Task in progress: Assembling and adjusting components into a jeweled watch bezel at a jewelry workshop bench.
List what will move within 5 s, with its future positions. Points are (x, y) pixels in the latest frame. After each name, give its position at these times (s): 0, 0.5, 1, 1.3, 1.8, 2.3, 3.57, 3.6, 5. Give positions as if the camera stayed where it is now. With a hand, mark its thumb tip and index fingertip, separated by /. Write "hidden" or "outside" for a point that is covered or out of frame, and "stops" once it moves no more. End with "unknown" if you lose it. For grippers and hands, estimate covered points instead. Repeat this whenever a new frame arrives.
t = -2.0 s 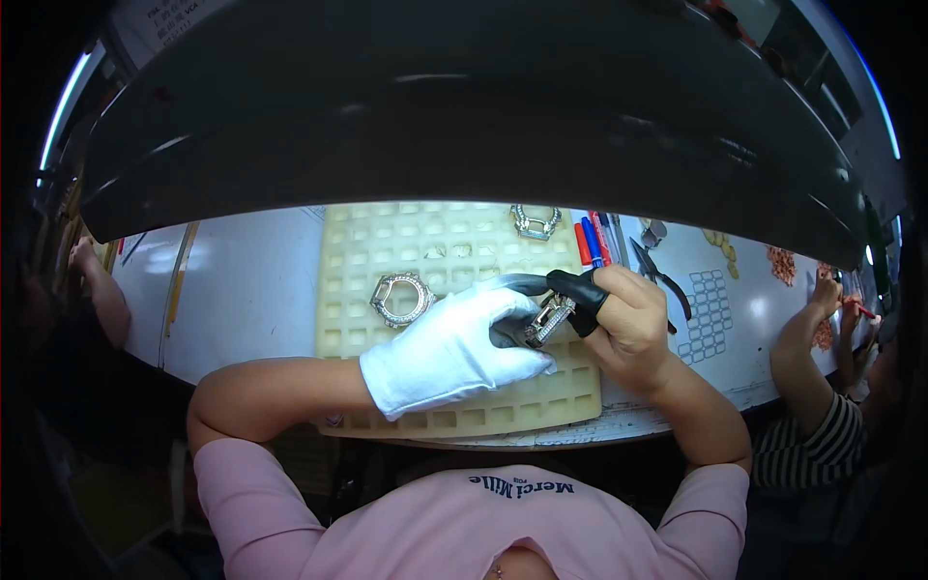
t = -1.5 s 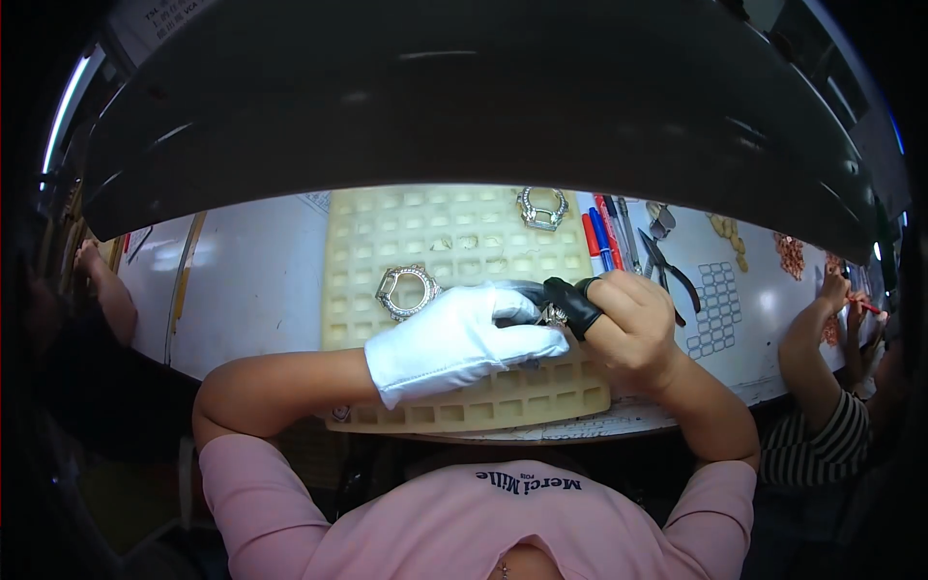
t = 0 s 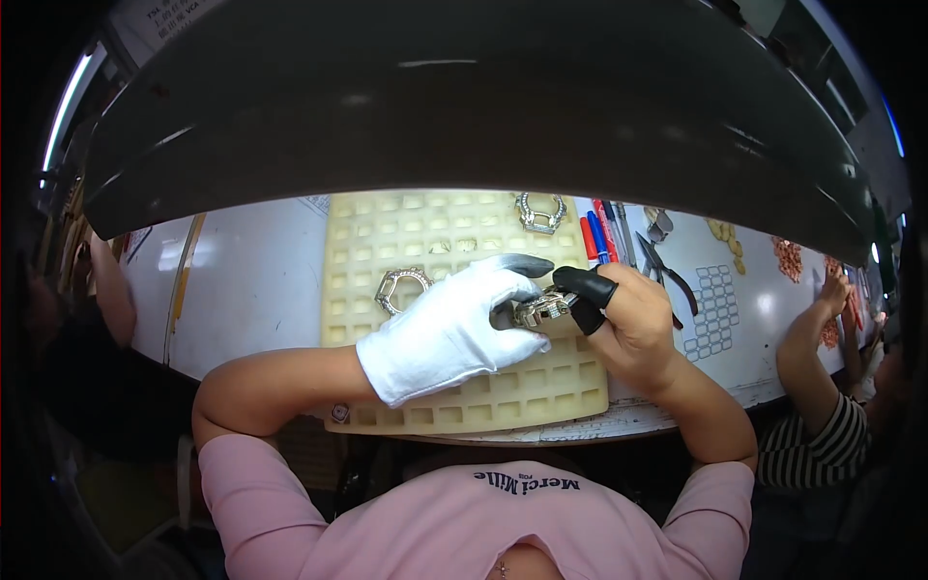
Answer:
gold jeweled watch bezel: (545, 307) (549, 302) (548, 310) (552, 308) (558, 292) (551, 304) stops
right hand: (581, 305)/(567, 278) (573, 302)/(563, 276) (574, 316)/(576, 289) (577, 314)/(578, 286) (574, 300)/(570, 273) (574, 308)/(563, 276) (591, 326)/(611, 334) (586, 324)/(603, 323) (577, 315)/(593, 305)

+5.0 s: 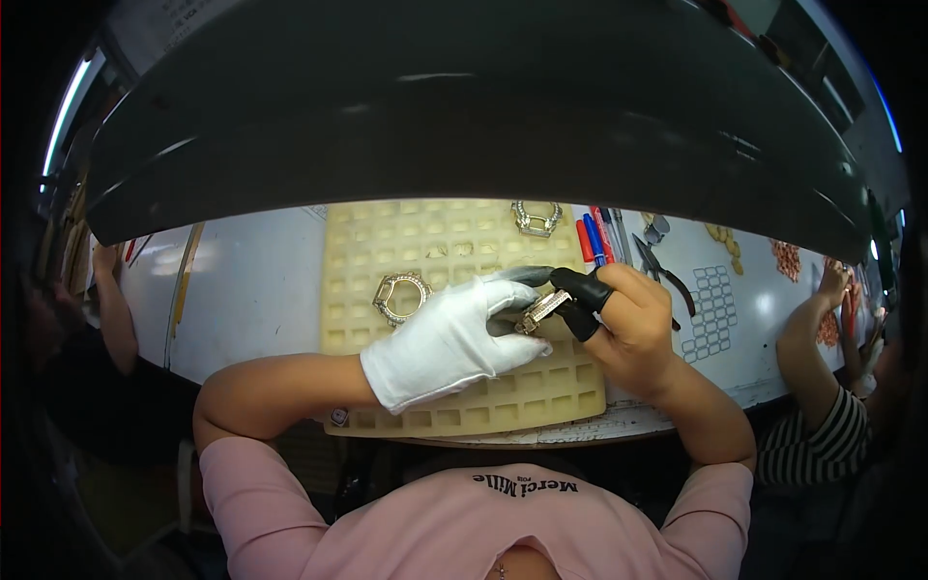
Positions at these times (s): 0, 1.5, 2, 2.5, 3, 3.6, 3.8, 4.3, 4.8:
left hand: (540, 353)/(541, 308) (537, 356)/(531, 313) (541, 338)/(539, 308) (535, 336)/(545, 293) (543, 333)/(543, 301) (538, 343)/(540, 293) (537, 343)/(542, 296) (541, 356)/(546, 291) (539, 348)/(543, 313)
right hand: (572, 316)/(587, 307) (563, 310)/(555, 292) (573, 310)/(570, 281) (572, 313)/(583, 292) (577, 311)/(591, 302) (568, 310)/(574, 292) (569, 308)/(569, 284) (570, 305)/(573, 289) (566, 318)/(568, 279)

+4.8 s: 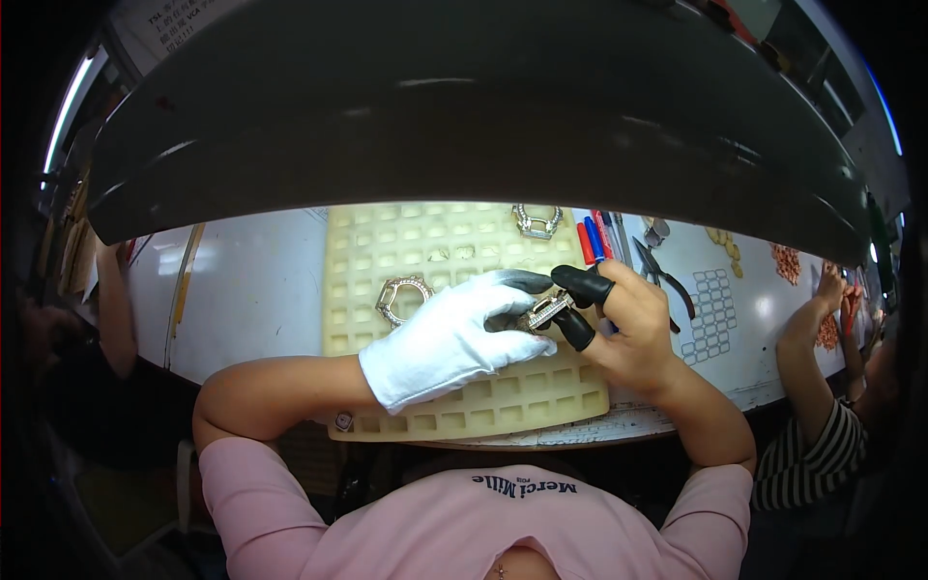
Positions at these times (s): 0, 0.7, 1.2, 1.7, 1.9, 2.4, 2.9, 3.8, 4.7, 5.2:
gold jeweled watch bezel: (545, 312) (530, 312) (549, 303) (547, 307) (546, 312) (554, 306) (549, 297) (547, 290) (554, 281) (554, 280)
left hand: (539, 351)/(543, 316) (531, 336)/(530, 318) (550, 343)/(546, 316) (542, 346)/(540, 325) (544, 350)/(545, 323) (543, 353)/(551, 306) (543, 310)/(546, 280) (548, 346)/(560, 277) (550, 323)/(556, 270) (545, 316)/(551, 264)
right hand: (566, 320)/(568, 281) (574, 328)/(592, 324) (569, 304)/(562, 282) (567, 313)/(572, 277) (570, 313)/(570, 286) (573, 301)/(565, 281) (583, 297)/(573, 288) (592, 278)/(581, 292) stops

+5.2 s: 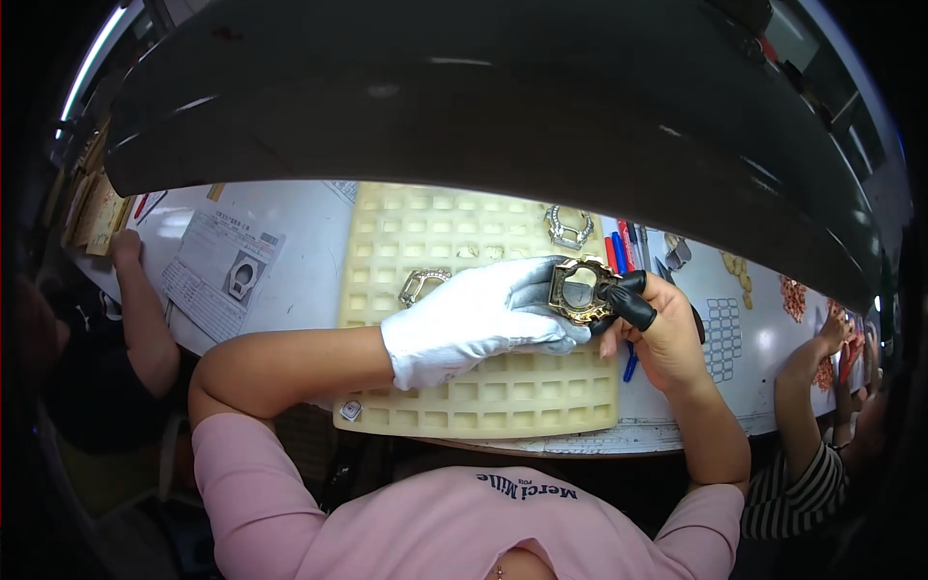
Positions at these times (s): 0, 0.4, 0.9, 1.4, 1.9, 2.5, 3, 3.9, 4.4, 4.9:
gold jeweled watch bezel: (581, 290) (585, 282) (562, 298) (564, 309) (568, 314) (572, 316) (577, 312) (569, 323) (578, 307) (578, 306)
left hand: (576, 325)/(579, 274) (574, 328)/(579, 268) (565, 334)/(569, 265) (573, 345)/(582, 283) (570, 330)/(575, 302) (561, 321)/(566, 302) (571, 350)/(577, 307) (562, 363)/(572, 335) (568, 341)/(566, 326) (565, 329)/(572, 314)
right hand: (619, 293)/(606, 299) (611, 312)/(613, 297) (591, 331)/(605, 307) (582, 332)/(590, 292) (582, 342)/(593, 309) (579, 343)/(589, 308) (592, 324)/(596, 303) (588, 330)/(586, 298) (588, 319)/(588, 299) (599, 315)/(592, 278)

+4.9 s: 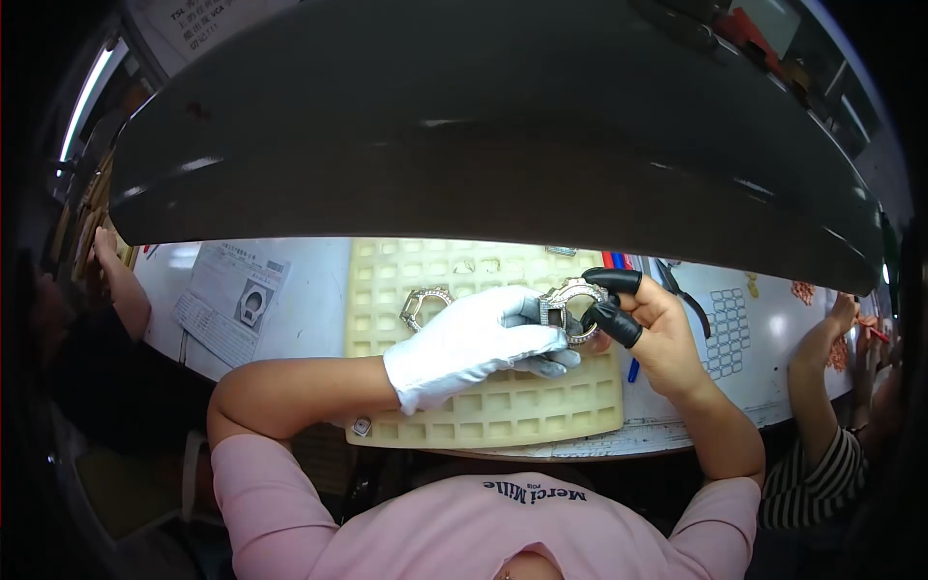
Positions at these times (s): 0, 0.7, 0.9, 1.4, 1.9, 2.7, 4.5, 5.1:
gold jeweled watch bezel: (574, 312) (564, 326) (564, 327) (564, 336) (570, 305) (568, 311) (549, 337) (553, 342)
left hand: (561, 335)/(570, 319) (563, 361)/(581, 319) (562, 363)/(580, 320) (566, 327)/(583, 330) (564, 355)/(560, 329) (557, 347)/(560, 320) (548, 341)/(555, 340) (562, 344)/(556, 334)
right hand: (596, 318)/(587, 283) (590, 330)/(578, 291) (591, 326)/(578, 290) (587, 343)/(574, 298) (598, 314)/(589, 276) (589, 321)/(590, 298) (565, 362)/(570, 335) (694, 214)/(684, 197)

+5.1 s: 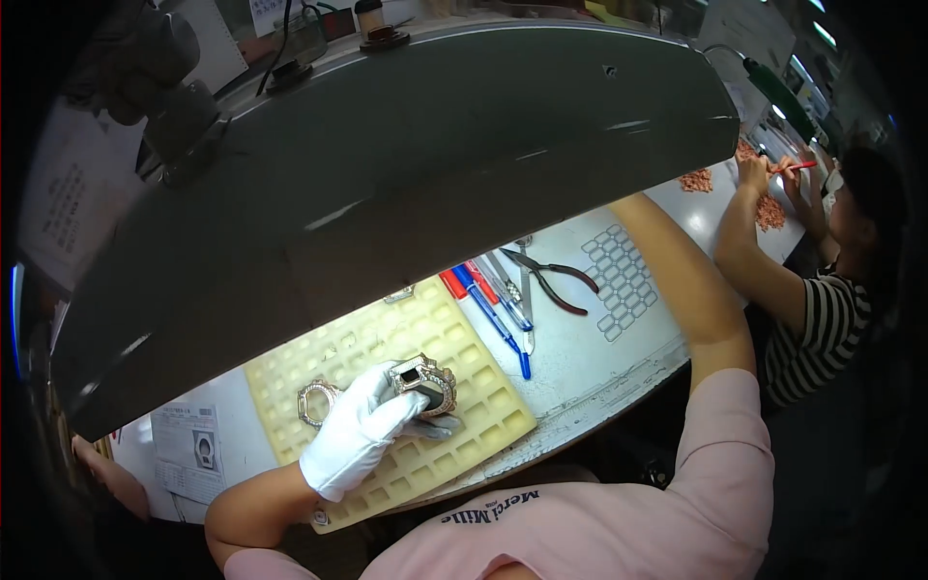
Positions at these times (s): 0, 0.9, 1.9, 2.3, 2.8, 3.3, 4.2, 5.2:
gold jeweled watch bezel: (423, 386) (436, 351) (411, 375) (407, 383) (411, 390) (410, 392) (410, 394) (412, 406)
left hand: (423, 389)/(431, 374) (445, 389)/(449, 351) (415, 400)/(423, 368) (409, 403)/(417, 382) (407, 399)/(412, 377) (415, 410)/(416, 378) (414, 409)/(416, 377) (404, 419)/(408, 384)
right hand: (527, 185)/(511, 174) (583, 192)/(574, 177) (435, 267)/(423, 260) (624, 108)/(618, 101) (624, 103)/(620, 94) (596, 91)/(590, 78) (610, 103)/(604, 88) (614, 122)/(612, 111)

